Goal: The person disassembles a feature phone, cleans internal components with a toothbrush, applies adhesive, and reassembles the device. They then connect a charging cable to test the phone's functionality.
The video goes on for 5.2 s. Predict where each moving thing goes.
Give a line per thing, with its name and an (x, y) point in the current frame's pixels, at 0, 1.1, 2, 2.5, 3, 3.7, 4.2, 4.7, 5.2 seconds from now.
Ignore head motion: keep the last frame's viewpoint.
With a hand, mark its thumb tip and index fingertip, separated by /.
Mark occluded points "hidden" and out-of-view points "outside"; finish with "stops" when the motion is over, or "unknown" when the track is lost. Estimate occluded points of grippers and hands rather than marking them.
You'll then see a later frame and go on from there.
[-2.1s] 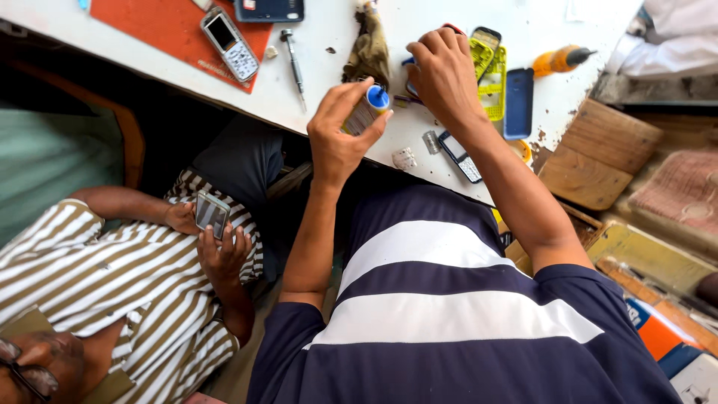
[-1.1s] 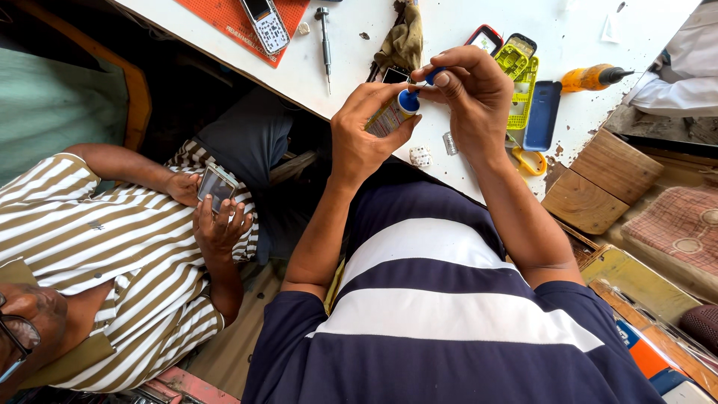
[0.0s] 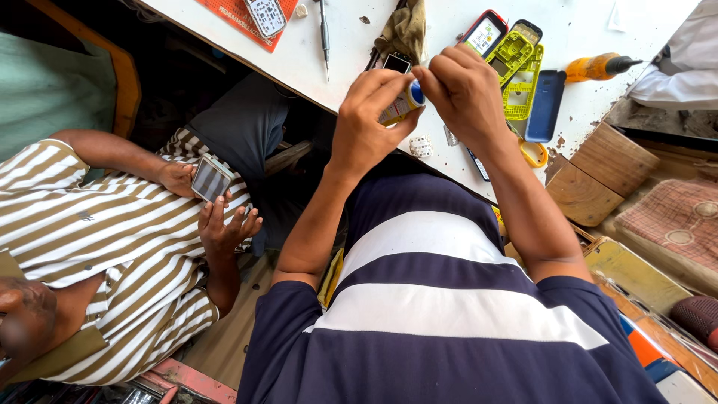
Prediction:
yellow glue tube: (399, 103) (399, 110) (394, 117) (385, 92) (365, 23) (351, 55) stops
blue glue cap: (418, 90) (429, 95) (424, 106) (403, 72) outside stops
lime-green phone inner frame: (508, 56) (508, 56) (508, 56) (508, 56) (508, 56) (511, 53) (485, 50) (481, 42) (461, 55)
black front cover with beige keypad: (527, 30) (527, 30) (527, 30) (527, 30) (527, 30) (527, 30) (499, 74) (550, 59) (502, 111)
left hand: (420, 108)/(412, 77) (419, 116)/(419, 83) (415, 125)/(418, 89) (399, 94)/(389, 66) (385, 16)/outside (489, 94)/(486, 42) (468, 80)/(462, 37) (478, 67)/(466, 29) (469, 98)/(473, 75)
right hand: (416, 70)/(438, 81) (430, 100)/(437, 92) (430, 108)/(434, 99) (455, 93)/(448, 97) (534, 114)/(539, 106) (526, 54)/(543, 20) (523, 46)/(537, 17) (572, 68)/(591, 43) (507, 141)/(529, 121)

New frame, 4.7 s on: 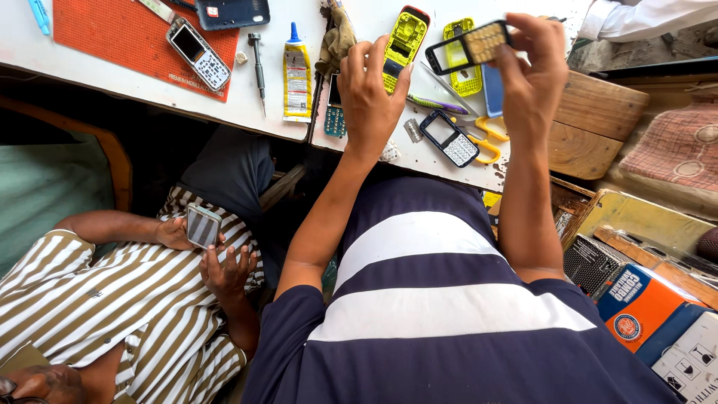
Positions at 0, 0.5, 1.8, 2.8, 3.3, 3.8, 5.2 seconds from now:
lime-green phone inner frame: (402, 47) (386, 65) stops
black front cover with beige keypad: (469, 47) (436, 109) (392, 198) (389, 192) (383, 191) (385, 191) (392, 197)
metal tweezers: (445, 88) (445, 88) (445, 88) (469, 126) (428, 64) stops
green and purple toothbrush: (438, 104) (438, 104) (438, 104) (438, 104) (438, 104) (426, 148) (454, 117)
left hand: (410, 69)/(385, 39) (404, 104)/(402, 81) (388, 177)/(388, 164) (394, 177)/(387, 157) (386, 178)/(377, 154) (388, 178)/(387, 153) (396, 182)/(396, 160)
right hand: (498, 46)/(505, 19) (455, 133)/(470, 108) (451, 115)/(446, 105) (443, 107)/(447, 92) (429, 91)/(438, 79) (448, 144)/(439, 134) (477, 117)/(466, 108)

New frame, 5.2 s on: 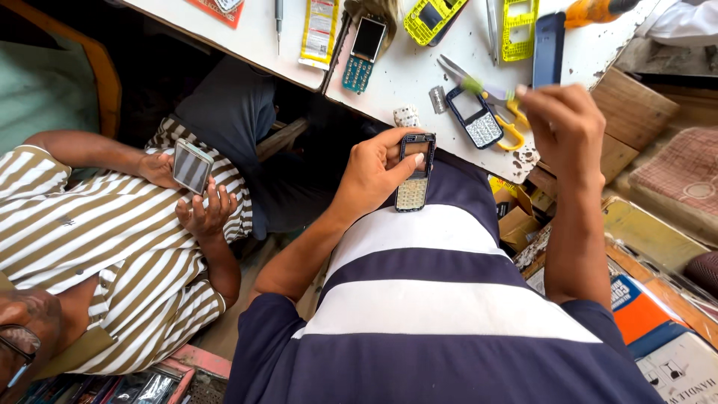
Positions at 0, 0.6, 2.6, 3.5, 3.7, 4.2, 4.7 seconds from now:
metal tweezers: (492, 30) (492, 30) hidden (526, 137) (509, 142) (506, 107) (506, 98)
green and purple toothbrush: (505, 95) (496, 54) (502, 62) stops
lime-green phone back housing: (518, 28) (518, 28) (517, 18) (533, 37) stops
left hand: (419, 157)/(424, 132) (416, 158)/(420, 122) (418, 158)/(425, 127) (422, 165)/(428, 125) (422, 164)/(424, 115) (425, 170)/(428, 114) (428, 171)/(431, 138)
right hand: (521, 102)/(514, 88) (517, 73)/(518, 65) outside (481, 128)/(522, 123) (466, 134)/(511, 130) (465, 119)/(506, 104) (469, 116)/(505, 95)

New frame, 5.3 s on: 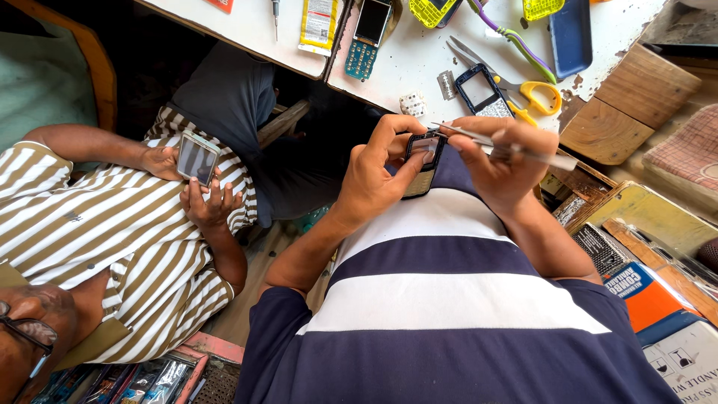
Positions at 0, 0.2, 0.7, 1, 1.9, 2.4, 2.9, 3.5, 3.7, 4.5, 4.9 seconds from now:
black front cover with beige keypad: (423, 165) (431, 168) (455, 168) (474, 168) (479, 167) (477, 164) (507, 119) outside outside stops
metal tweezers: (507, 147) (507, 96) (509, 90) (507, 93) (516, 44) (502, 58) stops
green and purple toothbrush: (510, 37) (510, 37) (510, 37) (510, 37) (510, 37) (510, 37) (510, 37) (510, 37) (510, 37) (506, 40) (464, 132)
tiny earpiece speaker: hidden hidden hidden hidden hidden hidden (415, 125) (400, 110) (398, 109) (396, 110) (399, 118)
left hand: (426, 154)/(419, 130) (428, 158)/(424, 133) (438, 159)/(442, 140) (439, 149)/(444, 139) (437, 149)/(433, 141) (432, 145)/(430, 140) (411, 131)/(408, 121) (392, 117)/(395, 103) (391, 115)/(393, 99) (388, 117)/(395, 97) (393, 128)/(399, 109)
right hand: (460, 137)/(508, 125) (464, 113)/(503, 96) (472, 109)/(506, 91) (470, 111)/(506, 91) (531, 73)/(535, 64) (502, 93)/(508, 78) (507, 105)/(519, 80) (535, 24)/outside (524, 54)/(553, 19) (517, 62)/(521, 44) (475, 141)/(477, 137)

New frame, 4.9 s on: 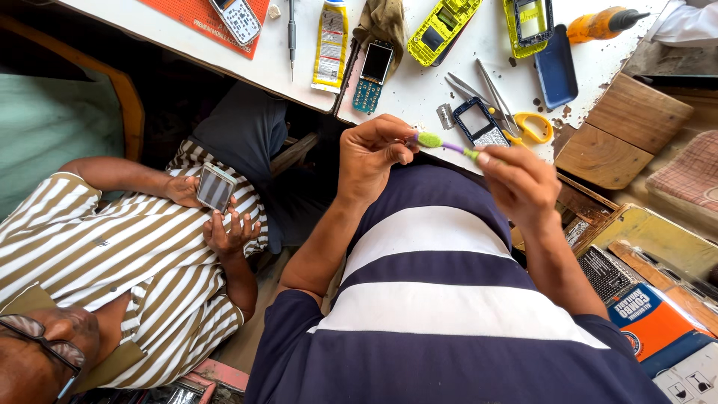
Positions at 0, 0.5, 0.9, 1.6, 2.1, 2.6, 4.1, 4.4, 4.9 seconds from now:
green and purple toothbrush: (471, 154) (477, 162) (469, 170) (475, 158) (474, 166) (529, 63) (509, 88) stops
tiny earpiece speaker: (412, 141) (418, 144) (417, 151) (421, 143) (417, 148) hidden (497, 157) hidden hidden
left hand: (406, 150)/(411, 133) (409, 153)/(414, 138) (415, 151)/(418, 139) (413, 154)/(419, 138) (411, 152)/(417, 139) (452, 383)/(480, 370) (453, 161)/(450, 157) (436, 141)/(432, 141) (434, 140)/(428, 142)
right hand: (482, 162)/(483, 158) (482, 167)/(487, 164) (475, 168)/(479, 164) (489, 157)/(492, 156) (487, 161)/(490, 159) (535, 101)/(535, 83) (498, 169)/(505, 159) (536, 259)/(540, 254) (615, 396)/outside

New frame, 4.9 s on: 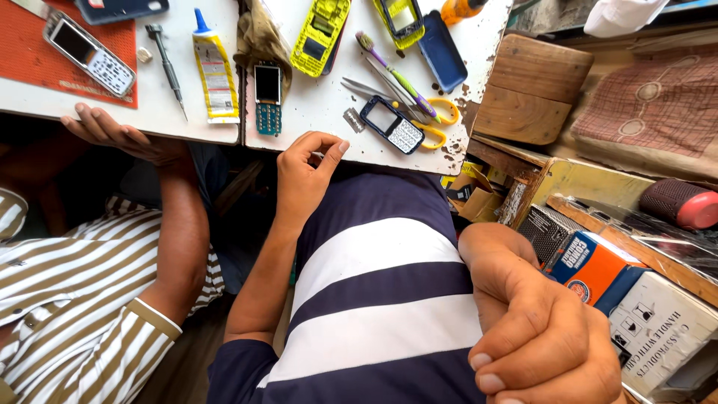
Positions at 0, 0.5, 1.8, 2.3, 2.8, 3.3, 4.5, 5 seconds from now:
navy front cover with white keypad: (392, 125) (386, 123) (380, 184) (381, 185) (380, 186) (378, 189) (387, 190) (336, 120)
left hand: (345, 140)/(341, 143) (364, 116)/(352, 106) (374, 167)/(378, 143) (376, 168)/(378, 143) (378, 169)/(379, 145) (376, 170)/(378, 146) (381, 168)/(387, 148) (325, 102)/(320, 87)
right hand: (511, 382)/(528, 397) (519, 380)/(526, 389) (409, 151)/(414, 141) (414, 155)/(424, 149) (404, 155)/(404, 146) (387, 158)/(386, 152) (395, 163)/(411, 140) (408, 64)/(415, 48)

